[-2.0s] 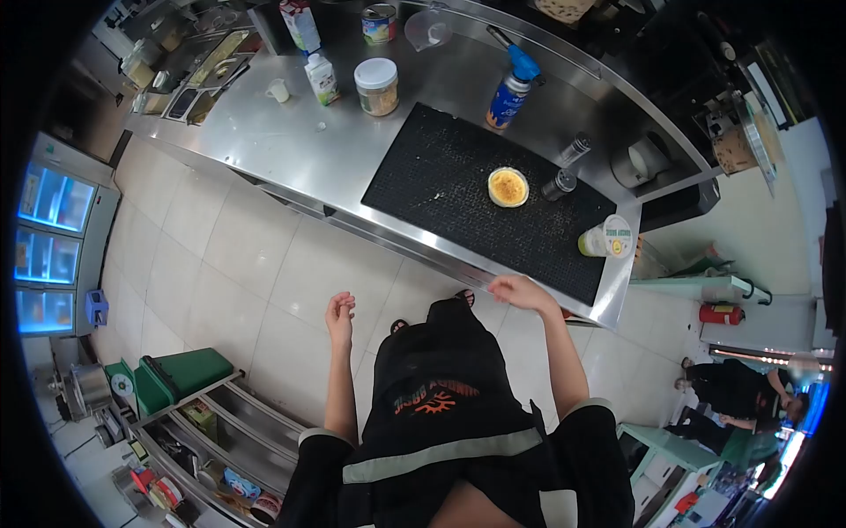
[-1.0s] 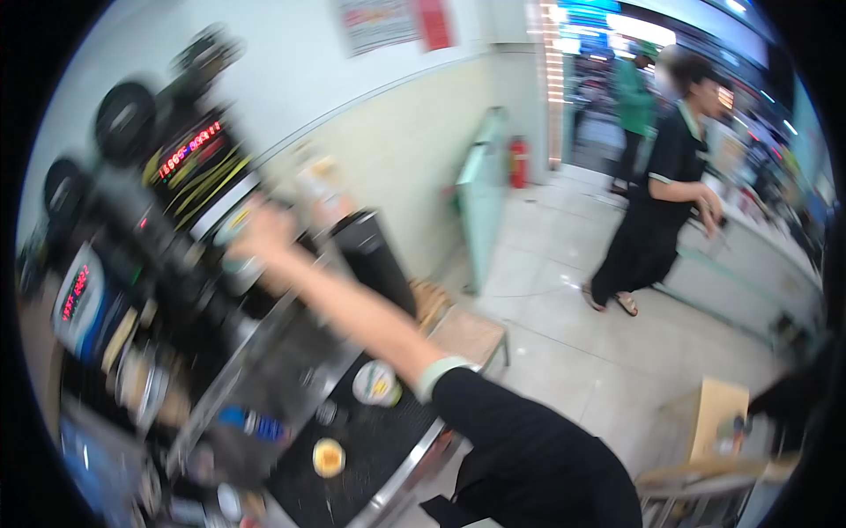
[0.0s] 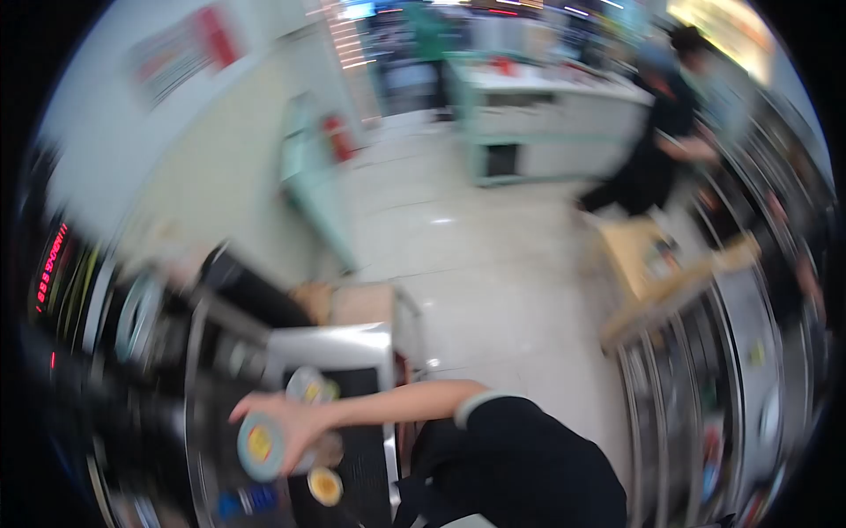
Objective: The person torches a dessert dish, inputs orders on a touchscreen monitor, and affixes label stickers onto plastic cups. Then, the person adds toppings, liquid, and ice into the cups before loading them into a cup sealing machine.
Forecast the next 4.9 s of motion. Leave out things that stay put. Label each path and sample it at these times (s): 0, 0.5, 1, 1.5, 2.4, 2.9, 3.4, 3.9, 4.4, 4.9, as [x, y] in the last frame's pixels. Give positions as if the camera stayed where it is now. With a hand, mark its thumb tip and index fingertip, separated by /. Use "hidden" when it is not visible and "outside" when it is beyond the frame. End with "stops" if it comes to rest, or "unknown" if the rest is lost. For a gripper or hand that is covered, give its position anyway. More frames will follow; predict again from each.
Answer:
drink cup with teal sealed lid: [284, 446] [319, 452] [327, 439] [327, 439] [327, 439] hidden hidden hidden hidden hidden
right hand: [289, 471]/[237, 418] [321, 479]/[292, 442] [342, 466]/[313, 424] [405, 410]/[374, 385] [432, 439]/[430, 438] [554, 475]/[552, 474] [660, 442]/[655, 434] [657, 340]/[650, 340] [637, 199]/[631, 200] [657, 132]/[655, 136]

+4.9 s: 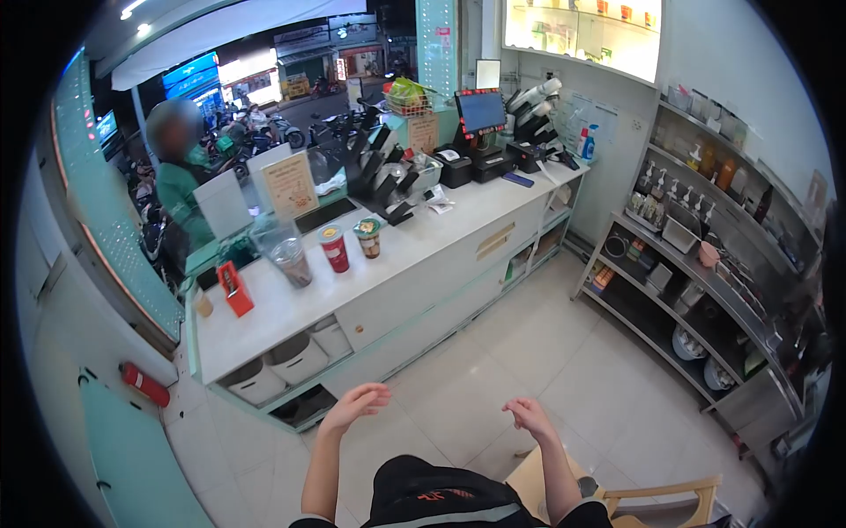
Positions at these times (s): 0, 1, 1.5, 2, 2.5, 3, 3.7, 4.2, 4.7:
smartphone: [518, 180] [518, 180] [514, 176] [517, 179] [492, 139] [492, 137] [497, 126] stops
left hand: [376, 392]/[386, 388] [492, 213]/[482, 204] [494, 207]/[485, 200] [491, 197]/[483, 194] stops
right hand: [508, 402]/[505, 410] [574, 222]/[573, 226] [522, 182]/[523, 168] [522, 181]/[516, 174] [491, 148]/[497, 135] [488, 148]/[495, 135] [490, 146]/[486, 136] [527, 197]/[526, 197] [514, 148]/[515, 144]

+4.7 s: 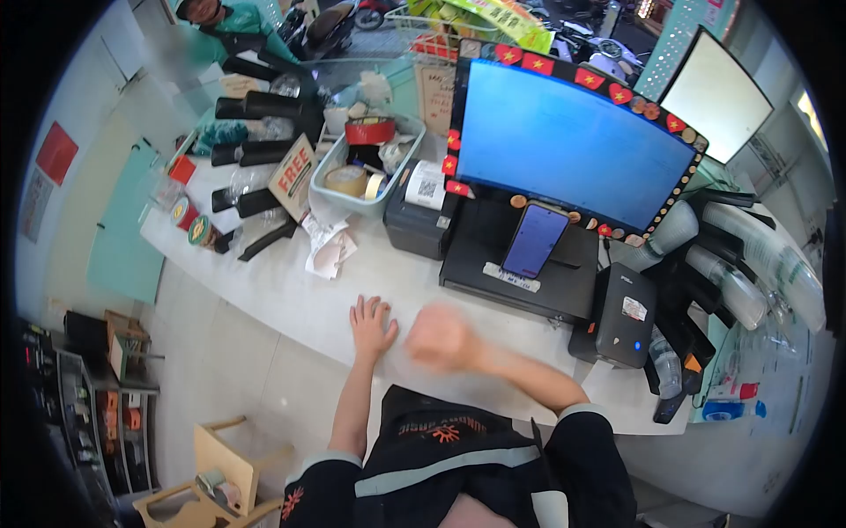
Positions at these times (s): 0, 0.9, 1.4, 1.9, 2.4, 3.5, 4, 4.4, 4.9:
left hand: [393, 323]/[387, 309] [393, 323]/[387, 310] [394, 322]/[387, 306] [374, 310]/[349, 294] unknown
right hand: [411, 352]/[420, 351] [520, 405]/[494, 376] [517, 415]/[515, 402] [559, 203]/[566, 196] [504, 204]/[505, 191] [623, 205]/[634, 207] [560, 206]/[564, 203] [608, 203]/[618, 201] [594, 177]/[601, 169]

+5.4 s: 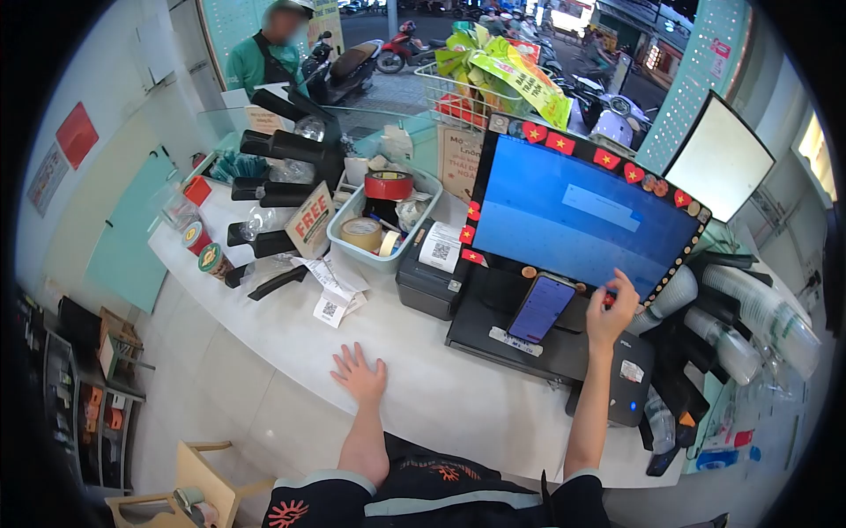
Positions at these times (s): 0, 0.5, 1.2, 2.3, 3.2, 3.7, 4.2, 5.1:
right hand: [604, 289]/[610, 285] [630, 293]/[640, 292] [618, 291]/[627, 288] [585, 287]/[589, 283] [613, 257]/[619, 252] [612, 272]/[618, 267] [614, 263]/[619, 259] [579, 299]/[579, 295]

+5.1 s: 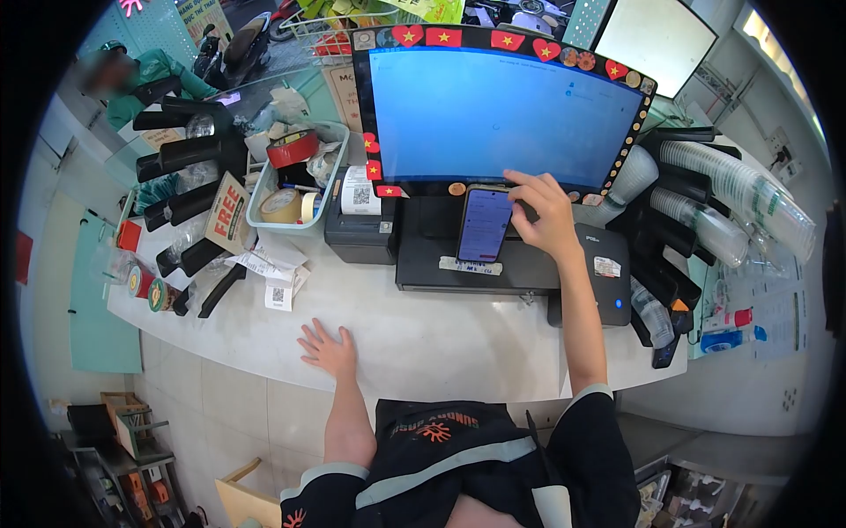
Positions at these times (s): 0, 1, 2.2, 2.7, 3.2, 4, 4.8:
right hand: [520, 205]/[518, 201] [531, 176]/[527, 165] [532, 173]/[527, 156] [528, 173]/[523, 164] [511, 153]/[509, 144] [504, 164]/[501, 156] [612, 128]/[626, 121]

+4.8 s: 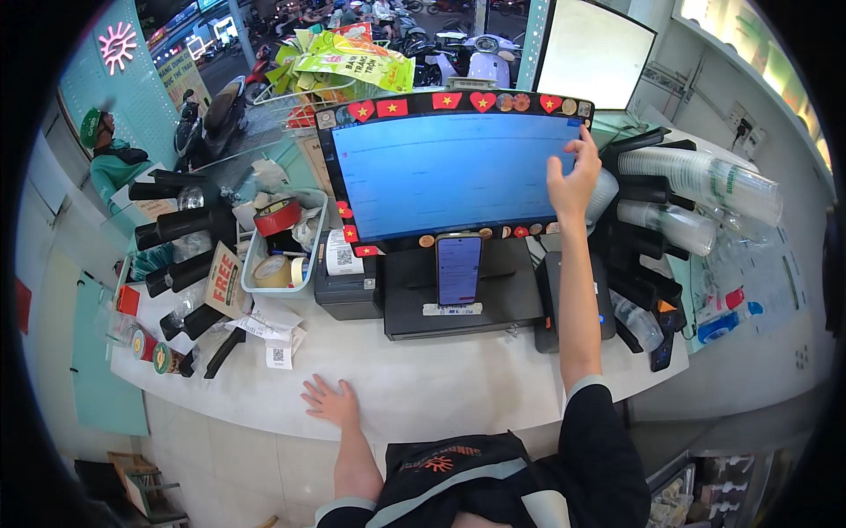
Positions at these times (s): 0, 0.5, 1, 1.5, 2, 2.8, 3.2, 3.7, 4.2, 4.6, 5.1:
nested empty clear plastic cups: [743, 189] [743, 189] [743, 189] [737, 185] [800, 208] [587, 390] [565, 384] [536, 390] [500, 375] [448, 399] [367, 434]
right hand: [555, 158]/[568, 148] [553, 208]/[586, 165] [538, 168]/[557, 132] [743, 161]/[770, 166] unknown

